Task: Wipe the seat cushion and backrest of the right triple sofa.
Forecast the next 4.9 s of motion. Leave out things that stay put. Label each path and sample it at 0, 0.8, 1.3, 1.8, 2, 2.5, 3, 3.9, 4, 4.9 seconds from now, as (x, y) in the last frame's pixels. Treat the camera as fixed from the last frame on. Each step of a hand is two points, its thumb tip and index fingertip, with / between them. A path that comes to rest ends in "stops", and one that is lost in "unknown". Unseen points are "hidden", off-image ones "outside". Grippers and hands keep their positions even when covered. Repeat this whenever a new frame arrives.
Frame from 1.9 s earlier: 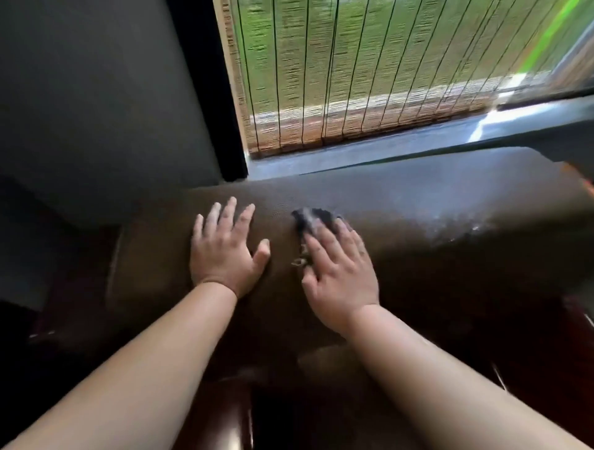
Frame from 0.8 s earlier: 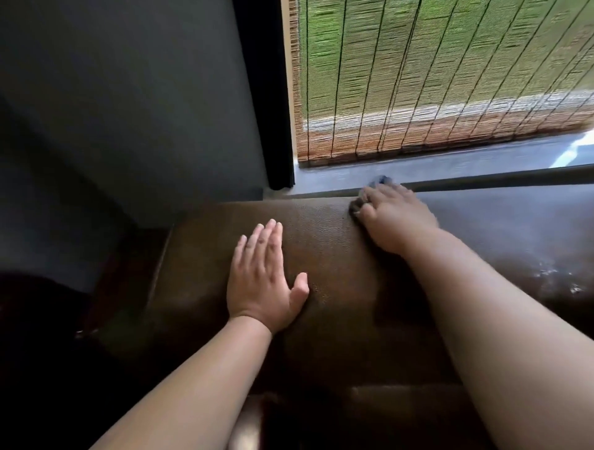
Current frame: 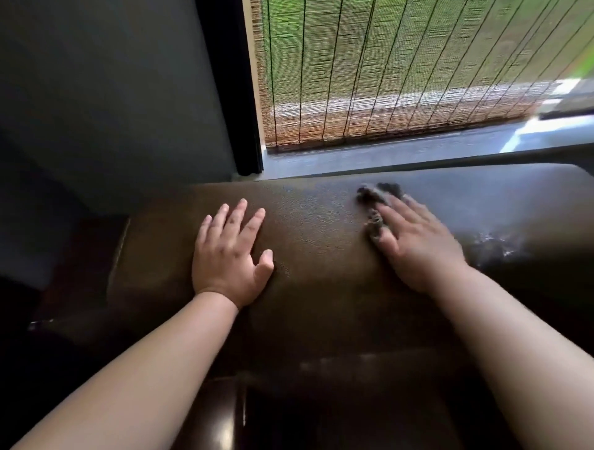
small gray cleaning cloth: (377, 204) (444, 238) (512, 214) (520, 182) (400, 193) (426, 188) (543, 228) (558, 165) (583, 165) outside
left hand: (265, 250)/(258, 212) (404, 240)/(383, 204) (401, 241)/(383, 205) (400, 241)/(378, 202) (399, 242)/(377, 204) (398, 244)/(378, 206) (430, 219)/(390, 199) (468, 231)/(444, 196) (468, 230)/(446, 196) (551, 268)/(563, 237)
right hand: (381, 225)/(380, 199) (459, 280)/(445, 243) (519, 245)/(509, 220) (509, 191)/(510, 171) (402, 218)/(388, 187) (432, 208)/(421, 180) (550, 270)/(534, 234) (549, 174)/(539, 156) (581, 168)/(570, 162) outside

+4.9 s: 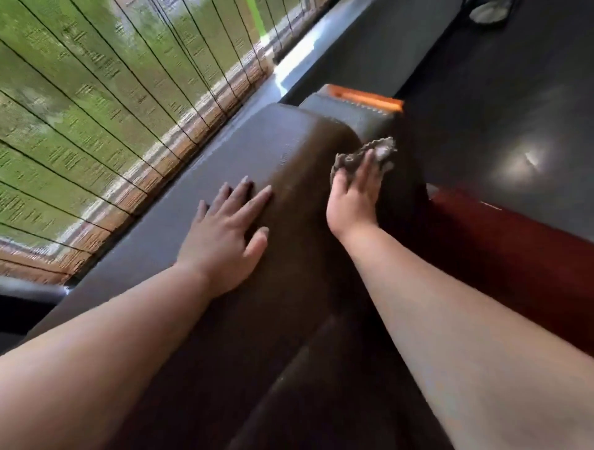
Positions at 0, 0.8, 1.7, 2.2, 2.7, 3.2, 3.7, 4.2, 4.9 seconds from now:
small gray cleaning cloth: (366, 159) (384, 208) (363, 167) (349, 228) (337, 293) (290, 343) (230, 300) (255, 284) (191, 391)
left hand: (264, 229)/(267, 187) (286, 237)/(269, 184) (281, 240)/(272, 189) (278, 240)/(269, 187) (231, 321)/(221, 264) (232, 318)/(218, 264) (153, 366)/(164, 308) (153, 368)/(150, 313) (152, 366)/(151, 314)
right hand: (343, 166)/(372, 151) (365, 207)/(389, 200) (337, 168)/(370, 149) (321, 228)/(351, 216) (305, 299)/(338, 283) (259, 364)/(297, 328) (191, 329)/(220, 280) (219, 307)/(256, 267) (144, 437)/(179, 385)

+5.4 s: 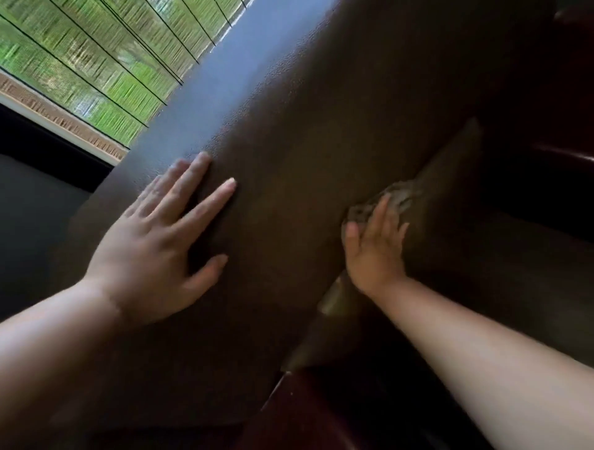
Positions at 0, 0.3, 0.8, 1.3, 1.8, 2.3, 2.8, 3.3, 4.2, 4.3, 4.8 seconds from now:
small gray cleaning cloth: (382, 204) (305, 301) (265, 269) (273, 212) (247, 221) (287, 310) (281, 360) (287, 367) (370, 249) (402, 202) (446, 153)
left hand: (227, 252)/(231, 178) (219, 274)/(214, 209) (219, 269)/(209, 206) (204, 255)/(202, 204) (118, 324)/(117, 266) (129, 323)/(112, 267) (127, 325)/(110, 271) (128, 323)/(104, 274) (312, 282)/(319, 233) (312, 281)/(317, 232) (332, 283)/(330, 236)
right hand: (350, 226)/(386, 201) (266, 330)/(311, 291) (220, 314)/(262, 253) (241, 251)/(264, 201) (200, 256)/(243, 210) (252, 323)/(299, 299) (250, 384)/(286, 354) (274, 404)/(287, 357) (345, 278)/(367, 242) (373, 227)/(394, 203) (416, 176)/(437, 150)

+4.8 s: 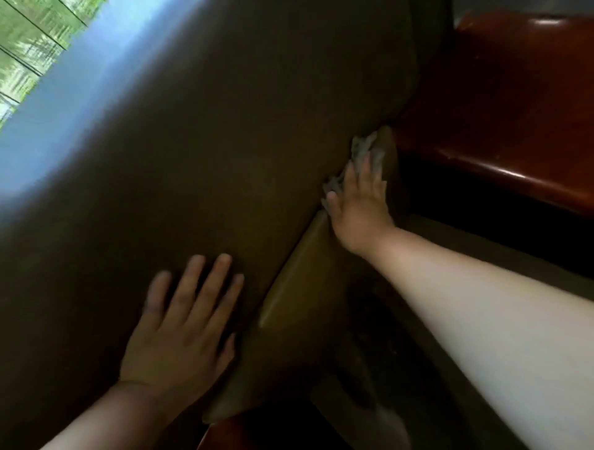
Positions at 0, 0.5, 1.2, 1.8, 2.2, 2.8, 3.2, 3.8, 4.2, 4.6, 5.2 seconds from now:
small gray cleaning cloth: (358, 165) (385, 135) (390, 204) (407, 206) (408, 200) (338, 260) (342, 241) (272, 375) (291, 374) (308, 370) (334, 354)
left hand: (238, 327)/(235, 270) (289, 236)/(295, 180) (299, 265)/(312, 209) (298, 265)/(310, 209) (298, 263)/(309, 210) (299, 263)/(315, 211) (298, 252)/(314, 208) (231, 362)/(246, 320) (228, 358)/(243, 318) (246, 363)/(252, 317) (293, 348)/(299, 307)
right hand: (330, 192)/(351, 162) (367, 143)/(390, 129) (372, 206)/(391, 196) (392, 206)/(411, 206) (390, 198)/(411, 195) (303, 282)/(332, 251) (309, 259)/(337, 229) (234, 393)/(280, 365) (263, 375)/(302, 356) (288, 361)/(320, 353) (317, 368)/(335, 336)

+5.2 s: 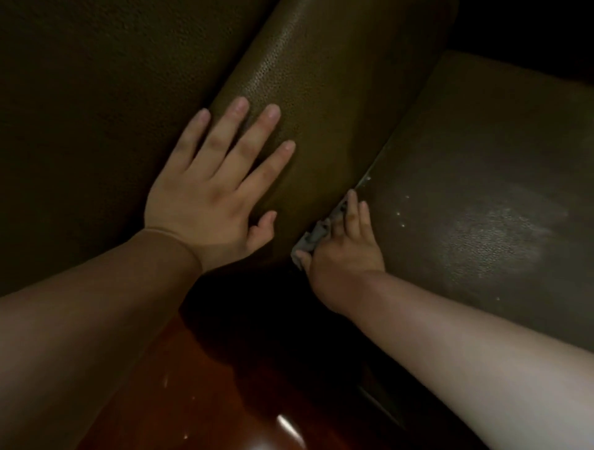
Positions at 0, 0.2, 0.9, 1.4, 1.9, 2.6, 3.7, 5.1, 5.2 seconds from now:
small gray cleaning cloth: (321, 234) (381, 166) (384, 166) (342, 233) (425, 173) (369, 300) (482, 226) (436, 140) (403, 219)
left hand: (266, 203)/(279, 133) (269, 204)/(280, 135) (264, 200)/(276, 134) (266, 200)/(278, 136) (271, 201)/(279, 135) (269, 202)/(276, 137) (371, 360)/(328, 315) (366, 287)/(321, 286) (376, 234)/(336, 241)
right hand: (297, 248)/(323, 216) (350, 194)/(382, 158) (348, 191)/(373, 168) (342, 266)/(344, 237) (401, 207)/(417, 172) (391, 331)/(371, 302) (464, 269)/(463, 223) (428, 180)/(417, 143) (435, 253)/(398, 222)

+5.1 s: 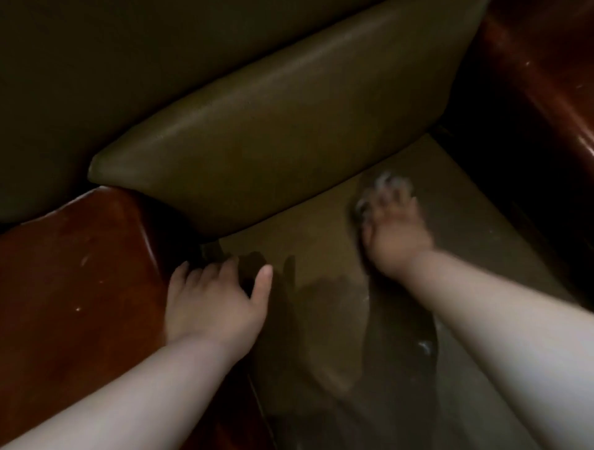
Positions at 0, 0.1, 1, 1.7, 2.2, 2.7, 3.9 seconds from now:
small gray cleaning cloth: (382, 192) (332, 236) (397, 168) (401, 168) (378, 222) (445, 243) (442, 306)
left hand: (272, 257)/(246, 253) (302, 231)/(276, 227) (322, 239)/(296, 216) (321, 238)/(295, 214) (320, 237)/(294, 215) (328, 239)/(306, 213) (355, 316)/(339, 277)
right hand: (363, 217)/(371, 189) (340, 269)/(328, 238) (395, 183)/(391, 160) (392, 190)/(394, 174) (389, 249)/(374, 222) (452, 273)/(448, 244) (442, 338)/(427, 290)

